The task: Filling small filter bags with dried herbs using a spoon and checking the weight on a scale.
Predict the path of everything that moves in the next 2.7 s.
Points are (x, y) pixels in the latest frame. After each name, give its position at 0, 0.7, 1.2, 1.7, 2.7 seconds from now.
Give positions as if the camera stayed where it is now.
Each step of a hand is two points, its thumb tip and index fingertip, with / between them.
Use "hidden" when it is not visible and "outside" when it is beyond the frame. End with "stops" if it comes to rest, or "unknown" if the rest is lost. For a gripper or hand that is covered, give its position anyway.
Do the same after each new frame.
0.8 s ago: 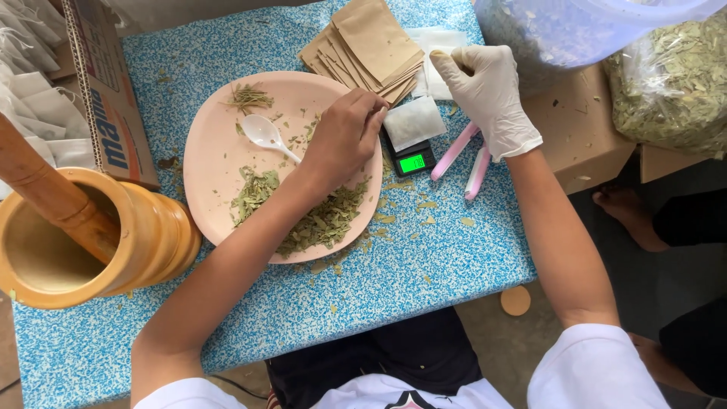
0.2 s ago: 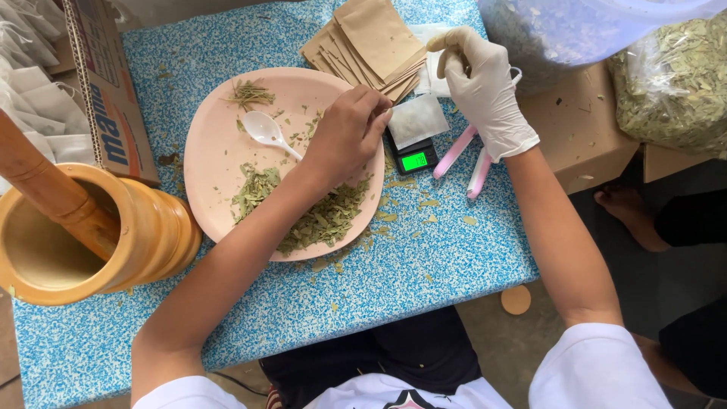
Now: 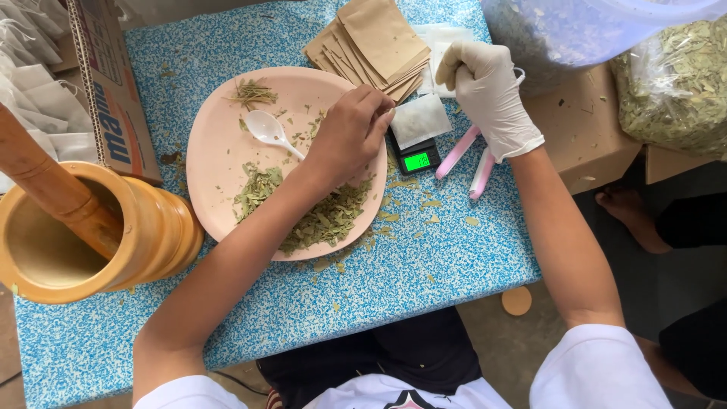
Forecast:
filled white filter bag: (420, 120) (420, 120) (420, 120) (412, 118) (295, 138)
left hand: (392, 114)/(389, 114) (391, 114)/(389, 113) (392, 115)/(390, 112) (400, 114)/(394, 91) (282, 150)/(278, 146)
right hand: (469, 75)/(444, 83) (463, 80)/(444, 93) (424, 89)/(460, 109) (421, 92)/(427, 97) (317, 153)/(316, 139)

